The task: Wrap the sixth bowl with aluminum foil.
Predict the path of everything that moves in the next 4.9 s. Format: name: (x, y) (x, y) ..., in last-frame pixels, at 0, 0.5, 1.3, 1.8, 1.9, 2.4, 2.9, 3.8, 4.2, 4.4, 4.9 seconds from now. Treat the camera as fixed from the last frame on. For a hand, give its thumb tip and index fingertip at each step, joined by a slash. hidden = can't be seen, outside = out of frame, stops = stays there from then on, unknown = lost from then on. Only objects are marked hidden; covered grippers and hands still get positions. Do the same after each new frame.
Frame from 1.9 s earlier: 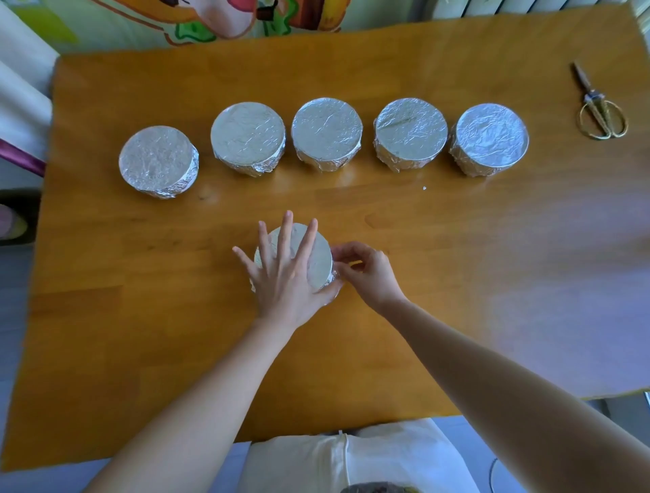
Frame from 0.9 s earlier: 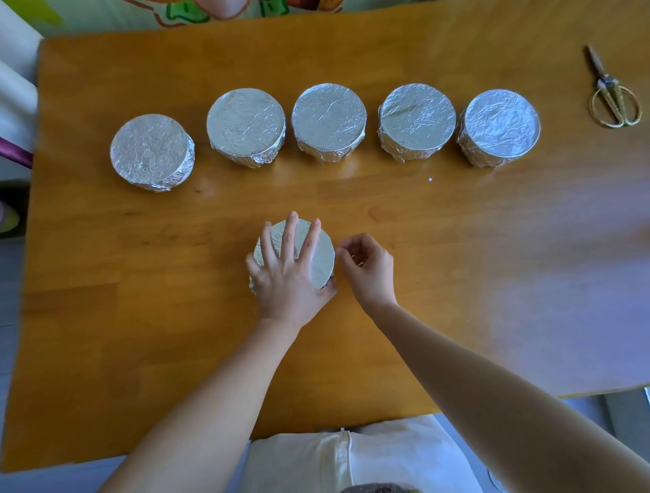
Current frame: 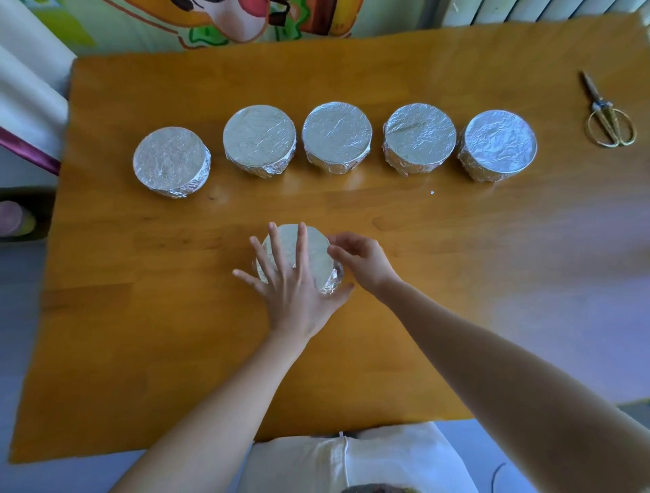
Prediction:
left hand: (354, 282)/(300, 223) (335, 276)/(315, 227) (331, 280)/(314, 226) (332, 278)/(313, 227) (333, 277)/(313, 226) (349, 268)/(291, 215) (332, 270)/(307, 225) stops
right hand: (331, 248)/(327, 243) (339, 263)/(334, 258) (338, 257)/(332, 252) (334, 261)/(331, 257) (339, 260)/(335, 255) (324, 244)/(322, 237) (341, 251)/(333, 245) (338, 258)/(327, 242) (334, 264)/(324, 248) (333, 263)/(325, 253) (331, 259)/(328, 255)

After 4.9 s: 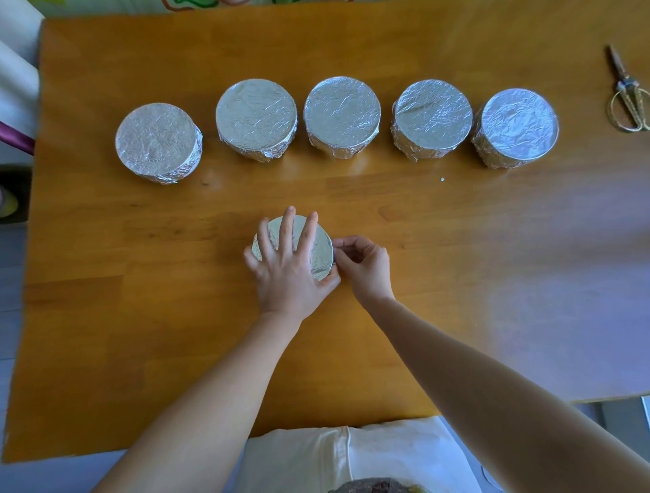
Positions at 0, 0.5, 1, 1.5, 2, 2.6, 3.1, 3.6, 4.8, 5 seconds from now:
left hand: (334, 265)/(308, 215) (334, 262)/(305, 213) (347, 262)/(283, 205) (333, 273)/(304, 211) (332, 276)/(304, 213) (330, 275)/(302, 213) (330, 273)/(302, 213) (339, 264)/(297, 210) (327, 274)/(270, 226) (327, 274)/(270, 225)
right hand: (335, 252)/(332, 247) (334, 256)/(328, 249) (325, 241)/(317, 238) (338, 230)/(331, 218) (338, 255)/(330, 251) (333, 255)/(327, 248) (343, 254)/(331, 255) (347, 247)/(337, 237) (337, 254)/(330, 248) (334, 253)/(328, 247)

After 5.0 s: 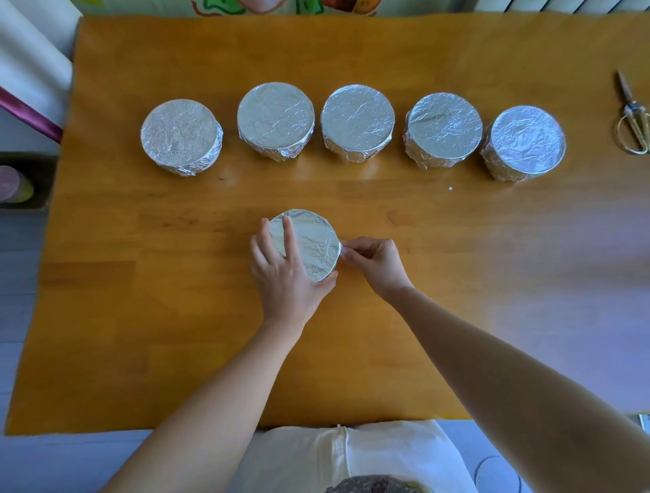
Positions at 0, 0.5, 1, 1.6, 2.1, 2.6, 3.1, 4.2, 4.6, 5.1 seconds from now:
foil-covered bowl: (302, 247) (302, 246) (301, 244) (300, 246) (298, 246) (300, 242) (301, 241) (300, 228) (294, 240) (294, 238)
left hand: (334, 272)/(282, 221) (334, 269)/(281, 222) (336, 266)/(281, 221) (317, 285)/(256, 234) (303, 290)/(284, 297) (297, 284)/(295, 286) (285, 288)/(260, 268) (251, 240)/(245, 228) (293, 240)/(254, 209) (332, 259)/(314, 205)
right hand: (342, 252)/(337, 245) (338, 247)/(339, 248) (338, 243)/(334, 250) (327, 246)/(333, 246) (325, 244)/(334, 244) (328, 250)/(338, 250) (331, 285)/(348, 265) (348, 231)/(342, 221) (345, 235)/(342, 209) (332, 251)/(328, 225)

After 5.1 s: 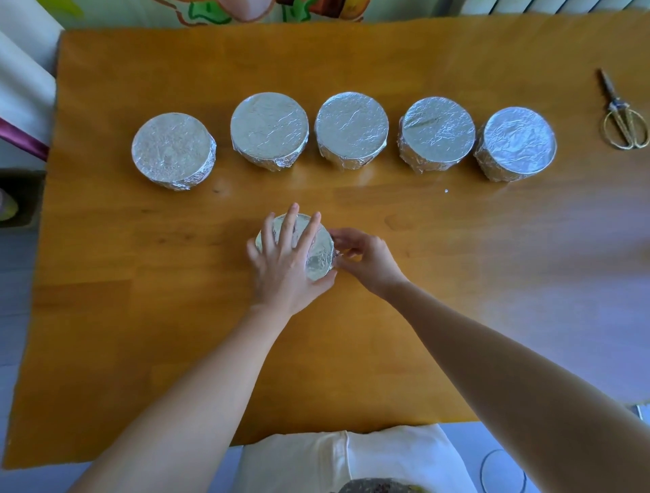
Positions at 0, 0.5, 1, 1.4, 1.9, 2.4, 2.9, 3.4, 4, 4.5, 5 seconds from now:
foil-covered bowl: (295, 249) (295, 248) (294, 248) (294, 248) (292, 248) (292, 248) (291, 247) (289, 253) (367, 249) (559, 234) (615, 177)
left hand: (333, 269)/(312, 215) (331, 267)/(314, 215) (331, 266)/(311, 214) (331, 269)/(311, 213) (332, 264)/(310, 213) (335, 258)/(309, 212) (338, 264)/(306, 211) (256, 242)/(257, 239) (321, 238)/(340, 247) (512, 218)/(511, 231) (570, 167)/(570, 181)
right hand: (333, 261)/(327, 235) (336, 254)/(333, 244) (336, 251)/(332, 244) (337, 248)/(328, 244) (330, 239)/(324, 250) (331, 241)/(322, 249) (325, 238)/(325, 247) (323, 239)/(323, 245) (396, 235)/(391, 242) (592, 229)/(565, 232) (639, 178)/(616, 183)

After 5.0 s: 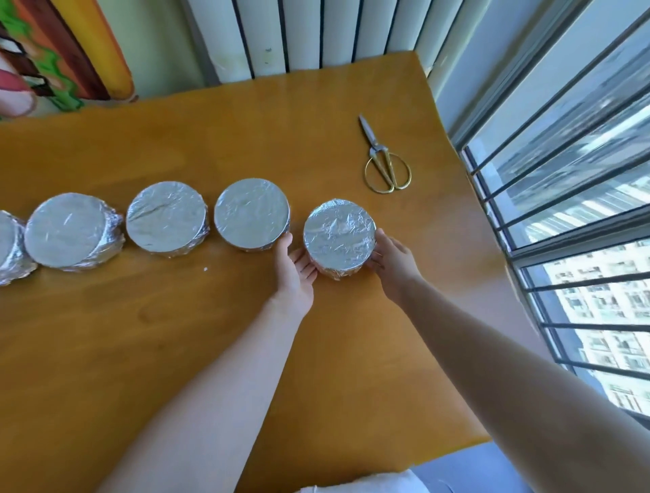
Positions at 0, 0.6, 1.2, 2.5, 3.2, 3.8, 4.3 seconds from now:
foil-covered bowl: (339, 237) (344, 198) (337, 193) (339, 190) (340, 189) (340, 188) (340, 182)
left hand: (296, 234)/(314, 241) (317, 219)/(322, 229) (313, 207)/(317, 201) (312, 220)/(314, 217) (321, 215)/(324, 217) (321, 212)/(315, 212) (312, 213)/(318, 201)
right hand: (374, 230)/(364, 234) (377, 199)/(370, 202) (369, 206)/(359, 201) (361, 193)/(364, 180) (363, 194)/(365, 182) (362, 194)/(364, 187) (359, 191)/(366, 184)

